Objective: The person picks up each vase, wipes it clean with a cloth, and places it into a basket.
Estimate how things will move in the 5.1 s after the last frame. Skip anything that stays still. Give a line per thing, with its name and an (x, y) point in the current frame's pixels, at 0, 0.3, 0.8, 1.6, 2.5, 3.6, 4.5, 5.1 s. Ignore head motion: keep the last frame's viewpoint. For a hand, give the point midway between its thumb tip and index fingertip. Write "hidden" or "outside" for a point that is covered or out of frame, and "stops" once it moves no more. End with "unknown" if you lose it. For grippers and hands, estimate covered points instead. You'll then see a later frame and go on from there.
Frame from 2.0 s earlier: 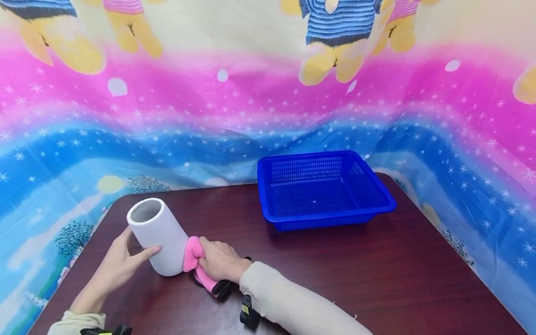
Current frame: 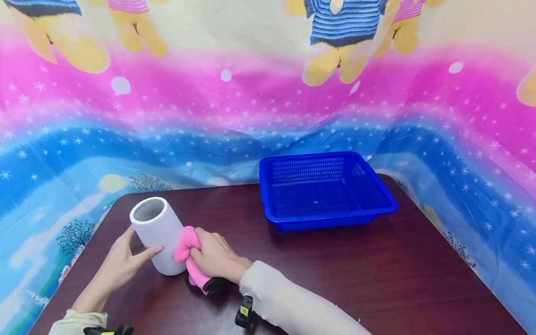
pink cloth with black trim: (190, 255) (178, 240) (174, 237) (175, 239) (183, 250) (195, 265) stops
right hand: (193, 247) (182, 233) (177, 228) (179, 230) (188, 244) (202, 265) stops

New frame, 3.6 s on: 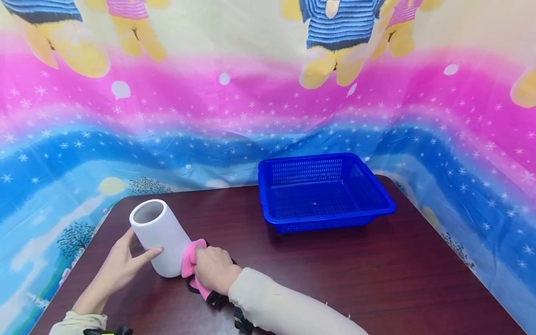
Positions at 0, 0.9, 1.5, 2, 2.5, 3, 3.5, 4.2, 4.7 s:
pink cloth with black trim: (194, 266) (195, 266) (194, 266) (192, 262) (190, 259) (180, 250) (173, 243) stops
right hand: (201, 266) (202, 266) (202, 264) (199, 258) (195, 254) (184, 243) (181, 237) stops

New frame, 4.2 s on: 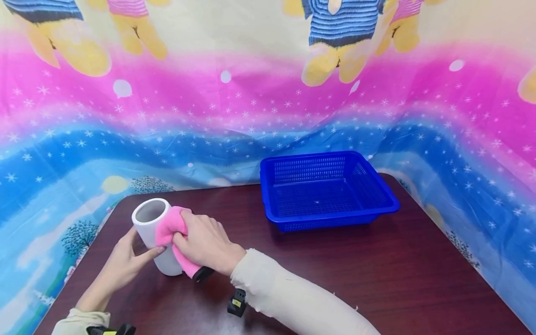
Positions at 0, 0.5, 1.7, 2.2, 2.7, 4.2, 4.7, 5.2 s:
pink cloth with black trim: (173, 238) (176, 240) (184, 248) (189, 254) (196, 259) (197, 260) (195, 260) (192, 257)
right hand: (181, 233) (182, 233) (189, 241) (195, 248) (202, 257) (202, 256) (199, 255) (196, 254)

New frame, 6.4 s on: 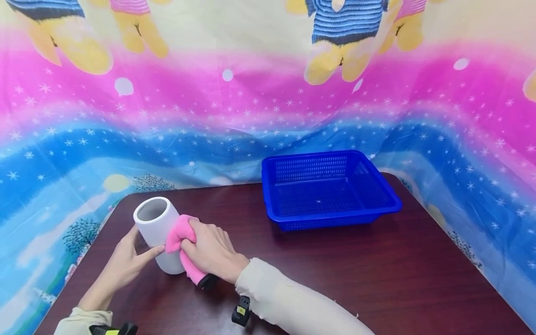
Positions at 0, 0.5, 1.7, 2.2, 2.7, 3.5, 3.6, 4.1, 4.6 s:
pink cloth with black trim: (182, 247) (173, 236) (171, 234) (173, 236) (178, 242) (185, 251) (185, 251) (193, 259) (195, 262)
right hand: (188, 240) (182, 230) (179, 229) (181, 232) (187, 238) (192, 247) (193, 248) (201, 257) (204, 261)

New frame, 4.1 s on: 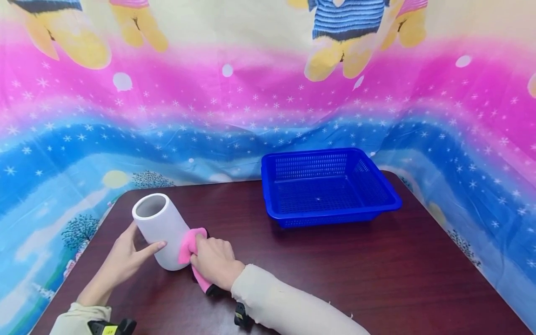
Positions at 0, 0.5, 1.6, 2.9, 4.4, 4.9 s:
pink cloth with black trim: (192, 256) (194, 259) (195, 259) (187, 251) (170, 233) (170, 234)
right hand: (200, 254) (203, 258) (203, 259) (194, 247) (178, 230) (178, 229)

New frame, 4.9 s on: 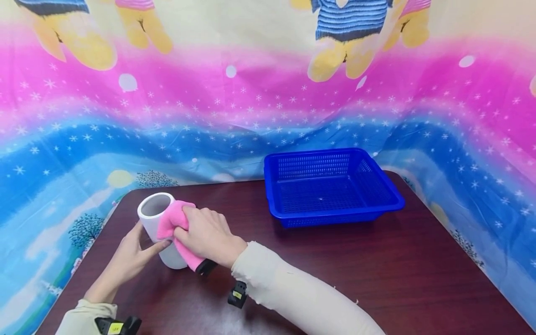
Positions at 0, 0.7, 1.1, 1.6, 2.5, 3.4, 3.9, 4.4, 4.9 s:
pink cloth with black trim: (175, 233) (178, 236) (183, 241) (188, 245) (197, 255) (200, 258) stops
right hand: (183, 228) (185, 231) (191, 236) (196, 243) (205, 256) stops

